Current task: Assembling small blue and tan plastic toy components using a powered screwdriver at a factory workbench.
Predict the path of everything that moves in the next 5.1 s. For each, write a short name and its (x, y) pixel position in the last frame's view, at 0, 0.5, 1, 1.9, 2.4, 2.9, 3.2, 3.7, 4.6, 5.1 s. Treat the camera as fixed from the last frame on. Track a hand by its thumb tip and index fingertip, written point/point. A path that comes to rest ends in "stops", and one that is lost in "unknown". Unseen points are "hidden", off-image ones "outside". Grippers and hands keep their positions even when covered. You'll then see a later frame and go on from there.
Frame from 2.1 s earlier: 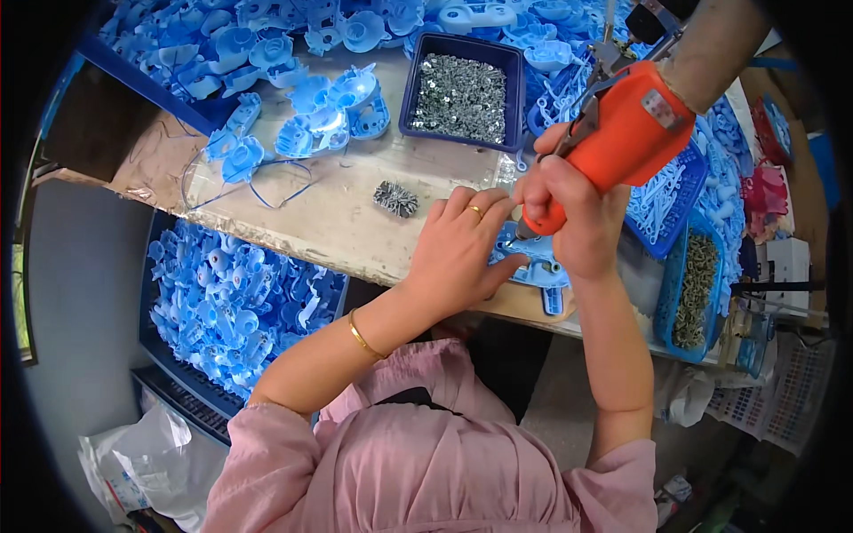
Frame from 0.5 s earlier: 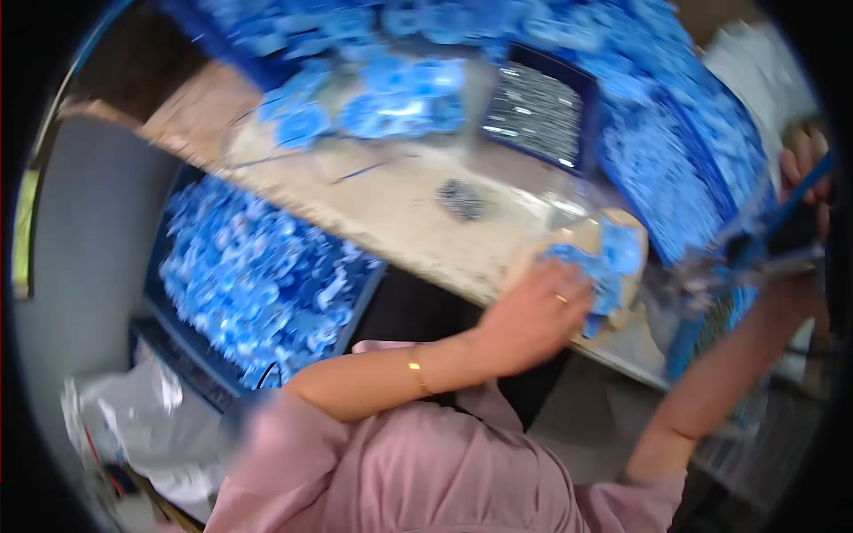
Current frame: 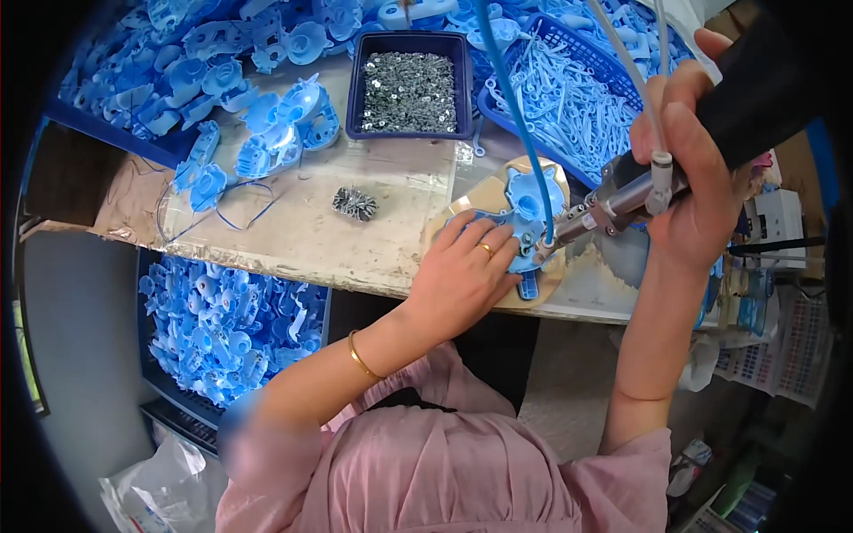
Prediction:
black and silver pneumatic tool: (673, 163) (699, 171) (675, 163) outside stops
blue toy animal body shell: (522, 233) (517, 223) (522, 223) (428, 310) hidden hidden hidden hidden hidden hidden
blue toy animal body shell: (283, 117) (283, 117) (283, 117) (283, 117) (283, 117) (283, 117) (283, 117) (284, 116) (287, 113) (505, 233)
blue toy leg piece: hidden hidden hidden hidden (689, 143) (590, 240) (527, 258) (520, 255) (525, 286) (525, 286)
blue toy leg piece: hidden hidden hidden hidden hidden hidden hidden (679, 126) (457, 260) hidden
left hand: (513, 282)/(513, 242) (537, 263)/(528, 252) (525, 269)/(528, 238) (387, 358)/(391, 339) (280, 366)/(274, 329) (552, 285)/(597, 268) (503, 307)/(539, 281) (515, 316)/(533, 271) (289, 178)/(286, 157) (504, 303)/(525, 277)

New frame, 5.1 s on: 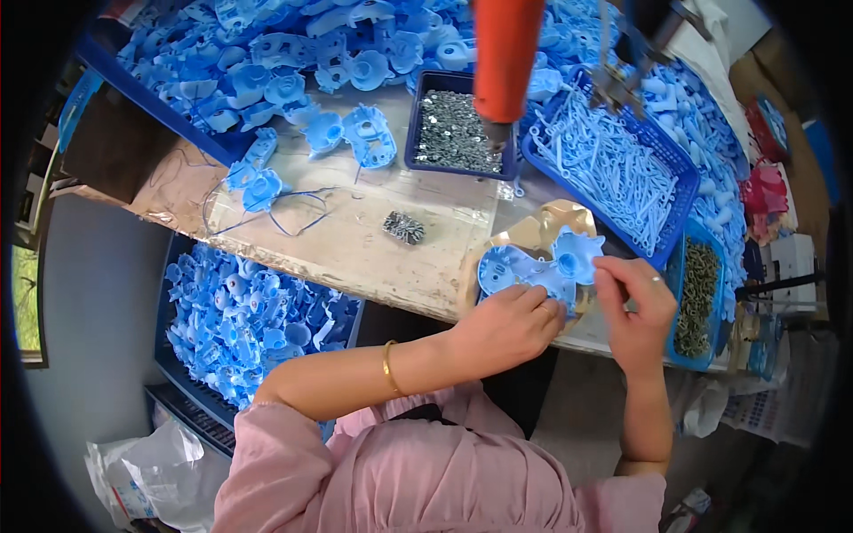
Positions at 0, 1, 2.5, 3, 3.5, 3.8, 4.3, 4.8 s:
thin blue plastic link rod: hidden hidden (573, 295) (557, 292) (558, 301) (557, 310) (536, 276) (533, 279)
small metal spring: hidden hidden (653, 274) (584, 290) (579, 294) (574, 303) (562, 283) (555, 289)
left hand: (533, 332)/(554, 310) (478, 299)/(516, 257) (560, 297)/(562, 290) (549, 298)/(549, 283) (554, 308)/(551, 281) (544, 319)/(546, 309) (511, 284)/(523, 238) (506, 277)/(509, 265)
right hand: (603, 272)/(602, 263) (560, 295)/(552, 280) (665, 273)/(663, 275) (583, 294)/(577, 290) (582, 289)/(574, 286) (573, 306)/(567, 300) (564, 280)/(566, 268) (556, 289)/(552, 267)

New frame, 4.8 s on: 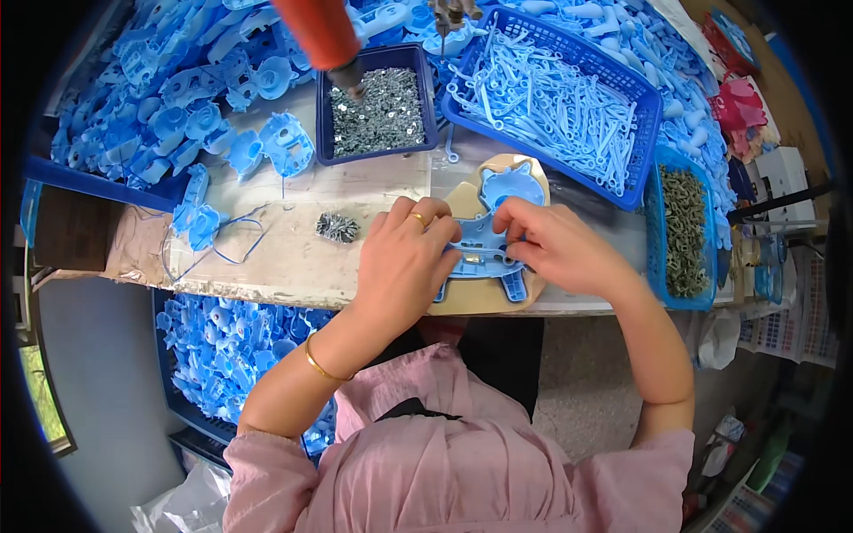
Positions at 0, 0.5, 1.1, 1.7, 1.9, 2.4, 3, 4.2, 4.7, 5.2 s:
orange electric screwdriver: (320, 29) (320, 29) outside (467, 7) (467, 6) (525, 23) (540, 39) (507, 117) (207, 43) (207, 43)
black and silver pneumatic tool: (453, 13) (453, 13) (453, 13) (453, 13) (453, 13) hidden hidden hidden outside (654, 130)
blue toy animal body shell: (488, 237) (481, 239) (470, 237) (470, 237) (470, 237) (470, 237) (470, 237) (473, 251) (491, 230) (494, 228)
left hand: (453, 253)/(451, 240) (454, 249)/(449, 241) (352, 162)/(349, 156) (395, 130)/(382, 128) (389, 130)/(370, 131) (451, 213)/(439, 199) (461, 224)/(453, 211) (466, 249)/(446, 204) (471, 288)/(474, 259) (483, 284)/(493, 260)
right hand: (513, 254)/(504, 229) (505, 237)/(500, 227) outside (403, 21)/outside (398, 34)/(394, 5) (405, 89)/(405, 52) (425, 96)/(422, 59) (426, 173)/(432, 147) unknown

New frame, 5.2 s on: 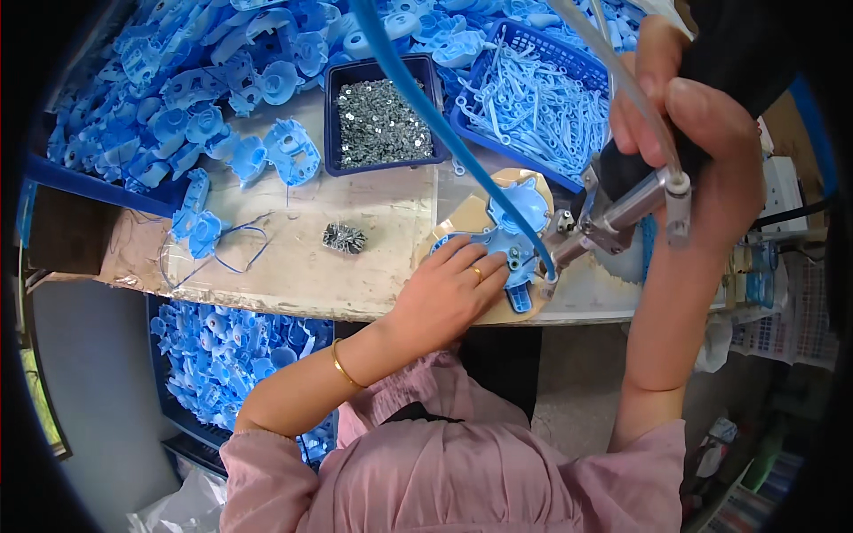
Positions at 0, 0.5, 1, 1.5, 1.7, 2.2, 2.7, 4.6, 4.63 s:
black and silver pneumatic tool: (660, 153) (663, 172) outside stops
blue toy animal body shell: (504, 243) (506, 238) (417, 351) hidden hidden hidden hidden hidden hidden
blue toy animal body shell: (277, 153) (277, 153) (277, 153) (277, 153) (277, 153) (277, 153) (277, 153) (490, 241) (491, 240)
blue toy leg piece: (520, 298) (520, 298) (361, 428) hidden hidden hidden hidden hidden hidden
blue toy leg piece: hidden hidden hidden (665, 123) (669, 147) (564, 269) (509, 276) hidden hidden
blue toy leg piece: hidden hidden hidden hidden hidden hidden (732, 156) (442, 291) (443, 288)
left hand: (490, 296)/(500, 272) (491, 295)/(498, 277) (342, 408)/(340, 389) (303, 383)/(302, 345) (467, 347)/(503, 315) (536, 321)/(570, 308) (501, 321)/(520, 299) (447, 307)/(440, 223) (449, 308)/(444, 224)
right hand: (693, 102)/(653, 88) (649, 128)/(661, 62) (689, 39)/(674, 27) (666, 143)/(667, 132) (678, 138)/(674, 131) (688, 160)/(689, 153) (732, 156)/(743, 159) (506, 294)/(481, 271) (503, 295)/(479, 270)

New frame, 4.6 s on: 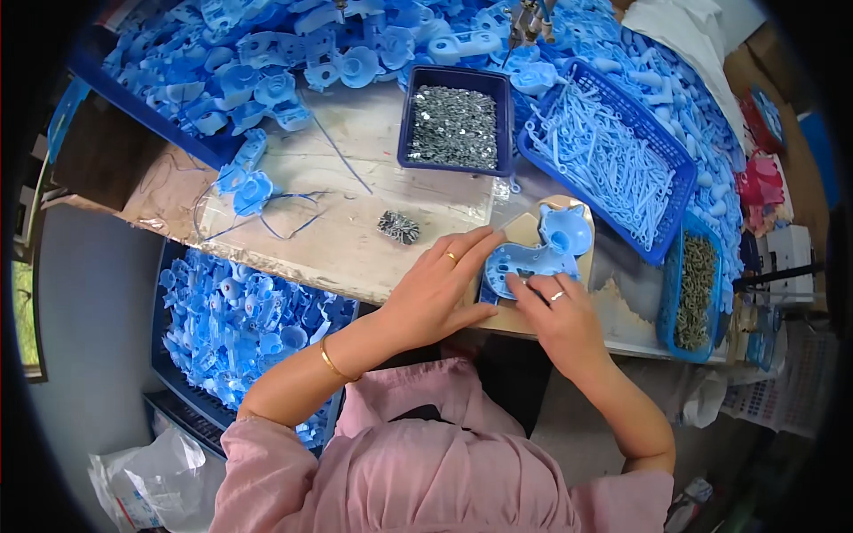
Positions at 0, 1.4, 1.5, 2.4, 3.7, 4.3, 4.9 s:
thin blue plastic link rod: hidden hidden (636, 188) (645, 163) (563, 283) (567, 281) (557, 291)
small metal spring: hidden hidden hidden hidden (713, 288) (625, 285) (604, 286)
left hand: (487, 312)/(502, 233) (502, 309)/(527, 256) (502, 308)/(526, 256) (509, 306)/(538, 260) (547, 292)/(539, 292) (550, 287)/(541, 292) (553, 296)/(532, 286)
right hand: (537, 309)/(521, 282) (628, 190)/(640, 181) (629, 191)/(640, 184) (630, 173)/(636, 175) (696, 289)/(699, 285) (576, 280)/(575, 278) (566, 282)/(567, 285)

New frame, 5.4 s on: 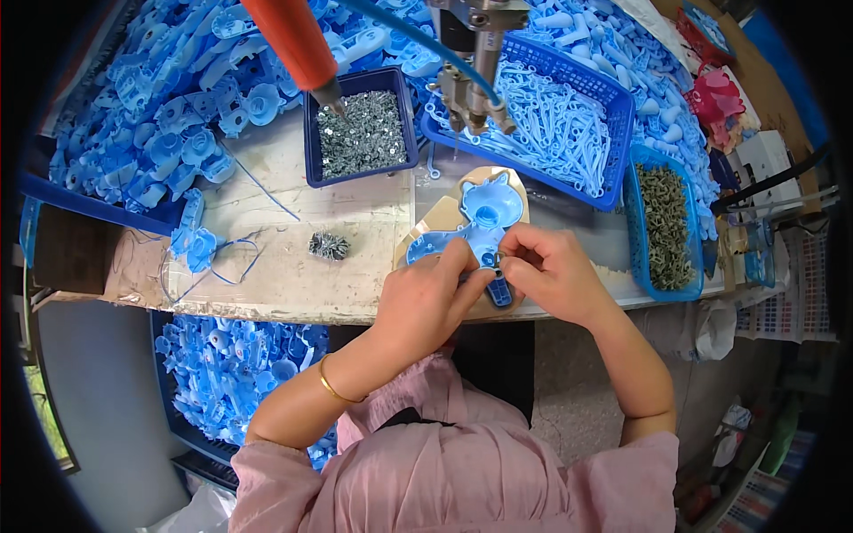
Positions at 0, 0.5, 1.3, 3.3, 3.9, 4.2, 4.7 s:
orange electric screwdriver: (293, 40) (293, 40) (293, 40) (368, 8) (413, 18) (422, 25) (472, 34)
thin blue plastic link rod: (490, 270) (477, 263) (456, 253) stops
small metal spring: (498, 261) (485, 263) (487, 256) (478, 259) stops
left hand: (487, 280)/(462, 271) (473, 275)/(470, 262) (445, 271)/(442, 233) (355, 155)/(347, 152) (356, 150)/(349, 151) (392, 182)/(387, 175) (432, 217)/(422, 208)
right hand: (508, 265)/(507, 264) (493, 267)/(494, 250) (495, 250)/(500, 236) (291, 56)/(311, 28) (351, 62)/(357, 48) (348, 75)/(349, 58) (368, 104)/(366, 84)

